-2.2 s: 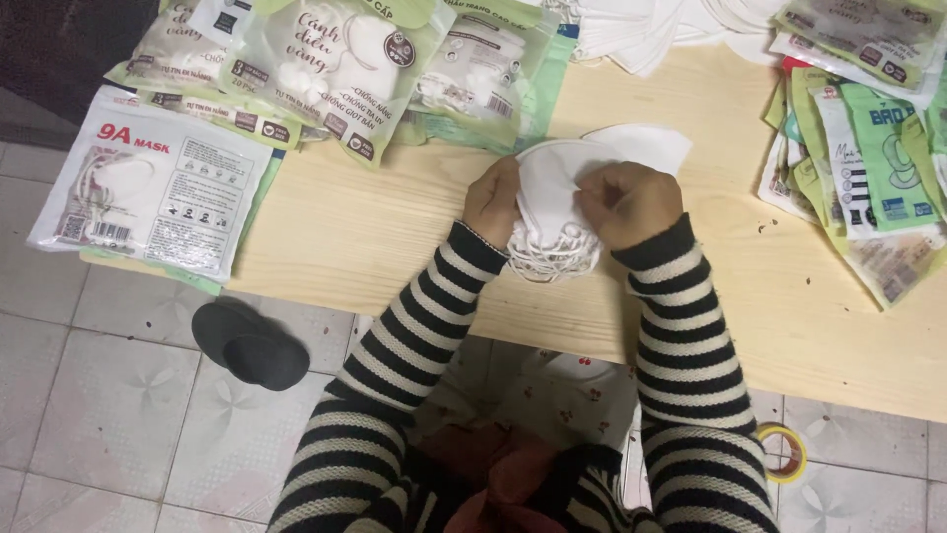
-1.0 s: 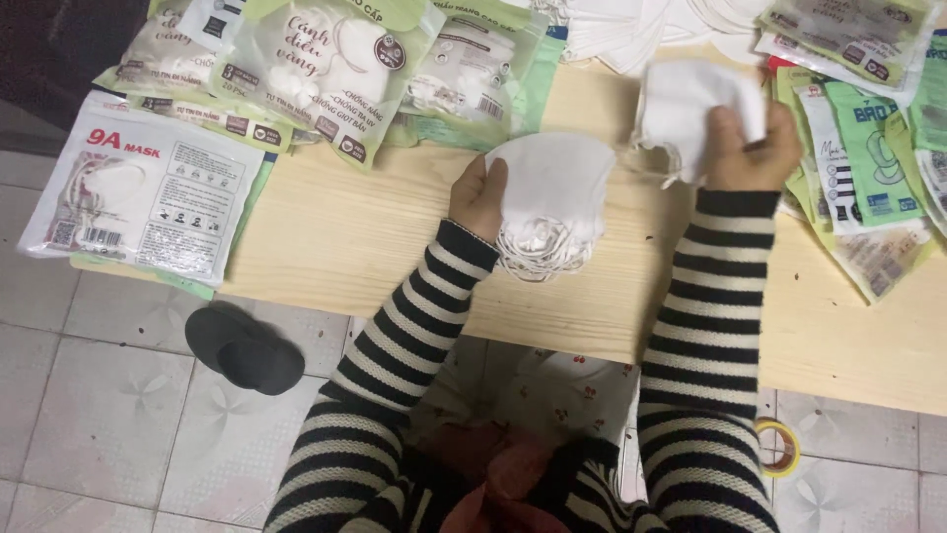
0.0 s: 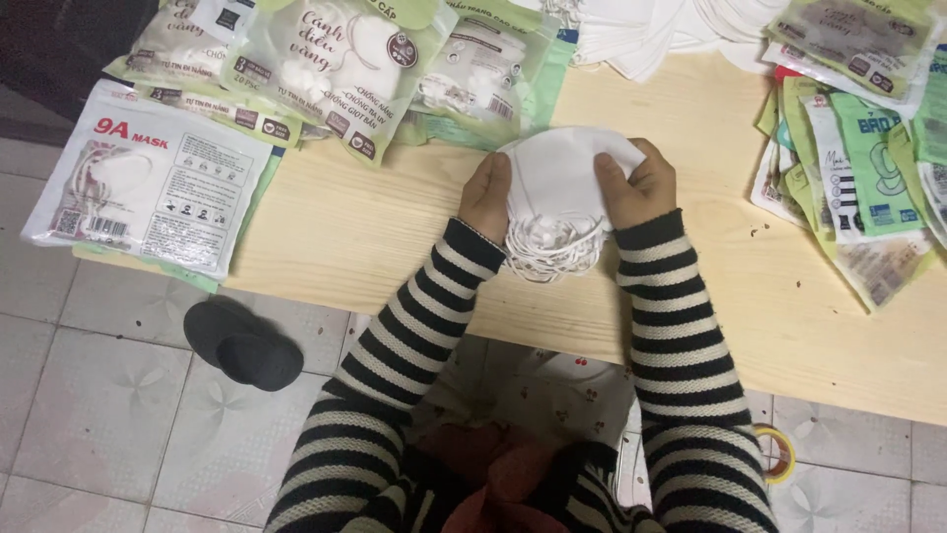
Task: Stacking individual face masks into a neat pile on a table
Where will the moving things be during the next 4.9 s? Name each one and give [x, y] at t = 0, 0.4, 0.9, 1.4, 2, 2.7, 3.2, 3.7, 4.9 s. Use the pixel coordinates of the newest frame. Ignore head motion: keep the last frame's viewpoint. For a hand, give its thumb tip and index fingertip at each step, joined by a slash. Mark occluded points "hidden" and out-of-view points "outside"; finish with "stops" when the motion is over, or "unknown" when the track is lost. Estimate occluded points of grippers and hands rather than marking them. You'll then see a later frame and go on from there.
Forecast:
stack of white face masks: [559, 198] [553, 204] [571, 200] [555, 200] [606, 186] [648, 155] stops
small stack of white face masks: hidden hidden hidden hidden [505, 149] [542, 193] [544, 193] [549, 185] [549, 195]
white face mask: [571, 169] [599, 163] [573, 178] hidden hidden hidden hidden hidden hidden
left hand: [507, 149]/[517, 143] [508, 159]/[514, 142] [512, 170]/[524, 151] [496, 159]/[480, 124] [456, 147]/[466, 140] [499, 157]/[519, 154] [491, 149]/[511, 142] [493, 152]/[507, 144] [506, 157]/[518, 142]
right hand: [600, 155]/[599, 157] [642, 138]/[653, 140] [597, 155]/[607, 157] [580, 163]/[606, 142] [605, 184]/[640, 139] [709, 120]/[717, 127] [590, 156]/[600, 153] [586, 150]/[587, 147] [685, 131]/[716, 113]

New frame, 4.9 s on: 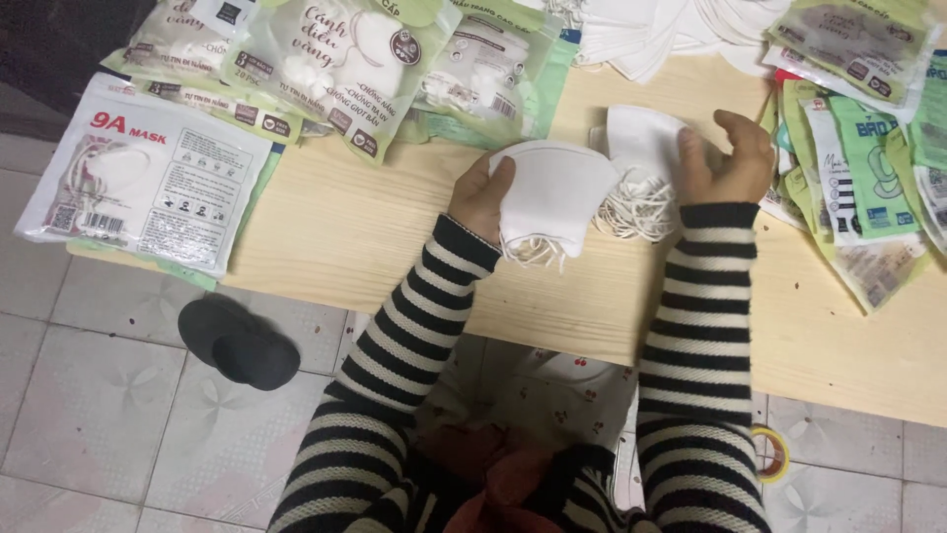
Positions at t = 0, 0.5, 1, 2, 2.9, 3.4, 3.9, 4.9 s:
white face mask: hidden hidden hidden hidden [656, 145] [666, 141] [550, 194] hidden
right hand: [686, 133]/[718, 116] [656, 152]/[697, 124] [670, 136]/[689, 134] [653, 151]/[709, 122] [692, 137]/[705, 126] [727, 120]/[733, 121] [575, 166]/[575, 157] [670, 148]/[697, 121]

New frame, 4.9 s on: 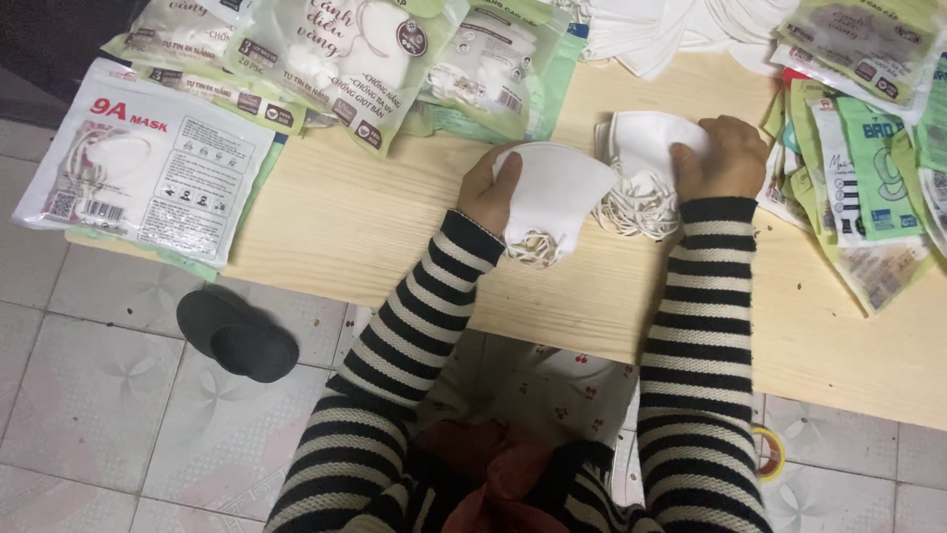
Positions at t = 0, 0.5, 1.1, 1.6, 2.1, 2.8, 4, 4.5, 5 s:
left hand: [516, 155]/[526, 144] [509, 153]/[521, 142] [519, 154]/[530, 142] [523, 155]/[532, 143] [511, 152]/[523, 143] [523, 155]/[529, 141] [515, 155]/[521, 143] [519, 156]/[527, 142] [527, 174]/[516, 116]
right hand: [676, 145]/[704, 119] [658, 135]/[674, 131] [645, 124]/[652, 126] [661, 145]/[702, 125] [711, 123]/[727, 128] [608, 145]/[615, 135] [658, 134]/[669, 132] [582, 160]/[588, 158] [657, 154]/[709, 123]

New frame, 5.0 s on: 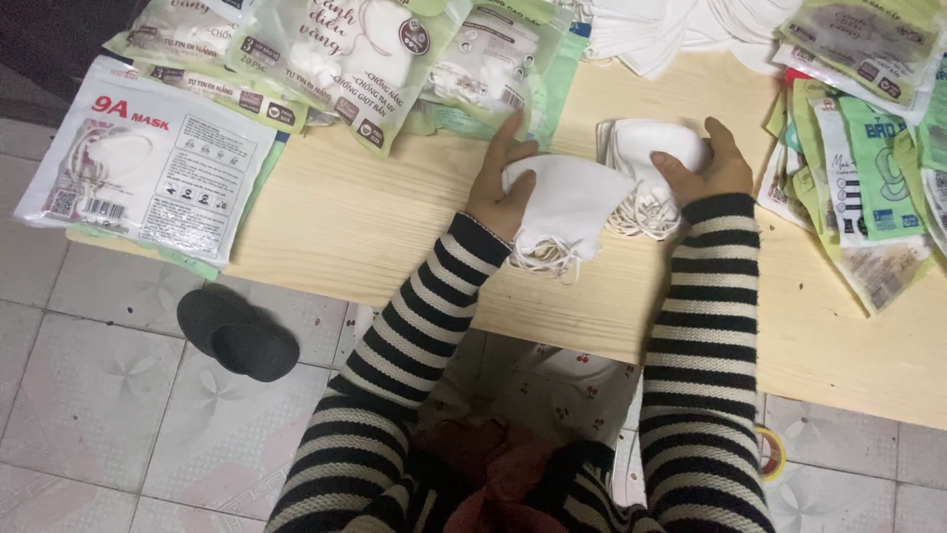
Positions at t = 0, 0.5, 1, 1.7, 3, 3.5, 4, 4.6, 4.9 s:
white face mask: hidden hidden hidden hidden [664, 161] [676, 170] [582, 192] hidden hidden
left hand: [529, 173]/[518, 115] [544, 191]/[554, 177] [531, 185]/[548, 184] [548, 167]/[546, 172] [524, 175]/[530, 167] [527, 165]/[541, 154] [526, 153]/[548, 155] [526, 161]/[545, 153] [529, 166]/[548, 164]
right hand: [658, 153]/[710, 123] [680, 152]/[710, 129] [702, 141]/[702, 125] [610, 163]/[613, 157] [709, 139]/[722, 137] [717, 133]/[734, 137] [615, 150]/[628, 148] [684, 139]/[712, 126] [652, 164]/[707, 127]

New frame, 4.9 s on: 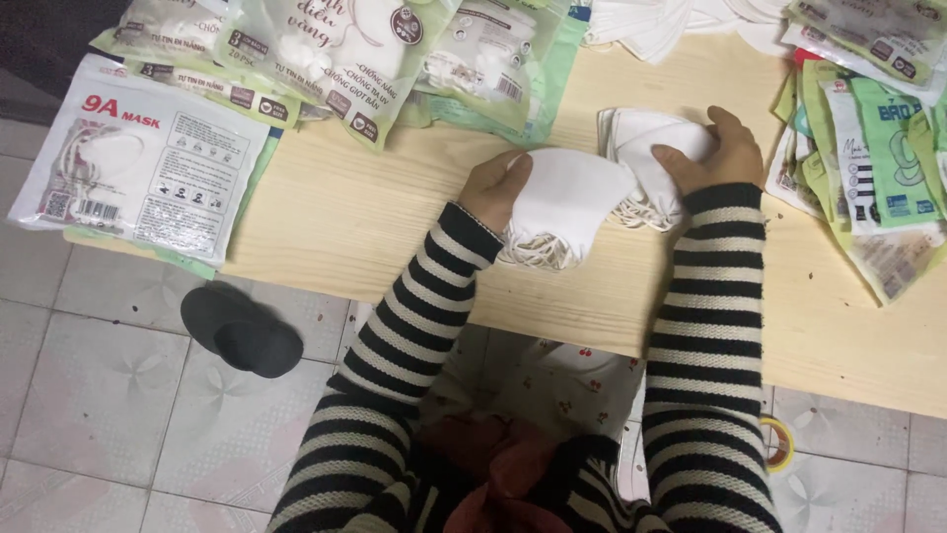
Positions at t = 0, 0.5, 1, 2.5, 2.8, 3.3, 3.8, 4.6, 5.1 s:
small stack of white face masks: [565, 201] [562, 201] [544, 206] [553, 194] [564, 193] [561, 194] [561, 194] [562, 196] [564, 203]
white face mask: hidden [678, 139] [617, 170] [556, 179] hidden hidden hidden hidden hidden
left hand: [528, 156]/[548, 153] [525, 155]/[548, 160] [520, 151]/[536, 155] [522, 149]/[539, 148] [524, 155]/[544, 150] [527, 158]/[545, 159] [525, 158]/[541, 158] [528, 162]/[533, 143] [530, 175]/[531, 122]
right hand: [656, 150]/[714, 111] [727, 115]/[732, 114] [657, 123]/[671, 122] [605, 140]/[613, 139] [710, 112]/[719, 120] [657, 151]/[708, 116] [715, 119]/[729, 122] [694, 115]/[703, 120] [661, 147]/[711, 122]

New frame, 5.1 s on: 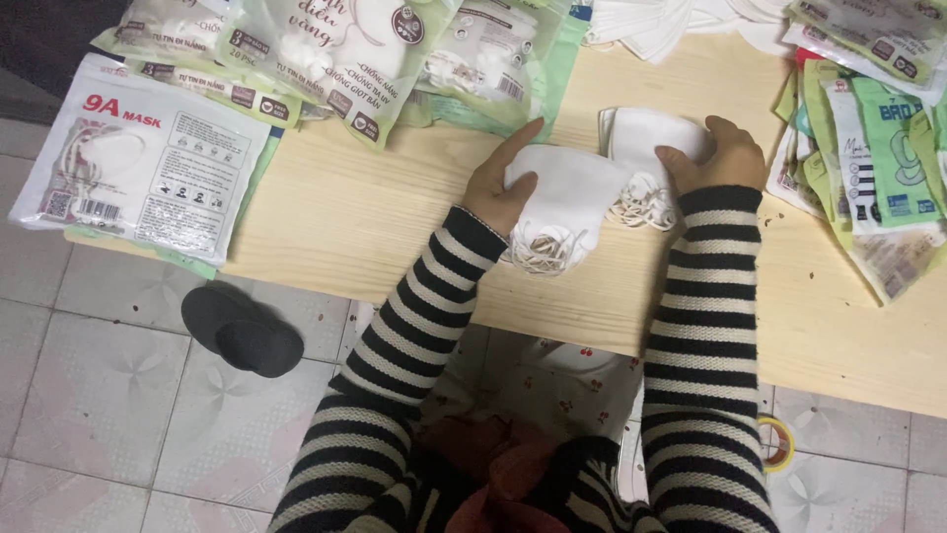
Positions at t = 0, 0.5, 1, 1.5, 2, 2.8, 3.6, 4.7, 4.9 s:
white face mask: hidden hidden hidden hidden hidden hidden hidden [719, 121] [625, 175]
left hand: [531, 173]/[533, 121] [532, 175]/[552, 171] [530, 174]/[546, 167] [522, 140]/[540, 150] [524, 148]/[535, 157] [521, 150]/[532, 167] [549, 171]/[543, 165] [537, 164]/[542, 154] [531, 157]/[538, 139]
right hand: [663, 146]/[713, 121] [693, 144]/[709, 137] [714, 121]/[730, 114] [607, 147]/[608, 162] [606, 144]/[600, 143] [626, 135]/[618, 145] [607, 150]/[603, 156] [749, 116]/[761, 120] [648, 142]/[662, 140]

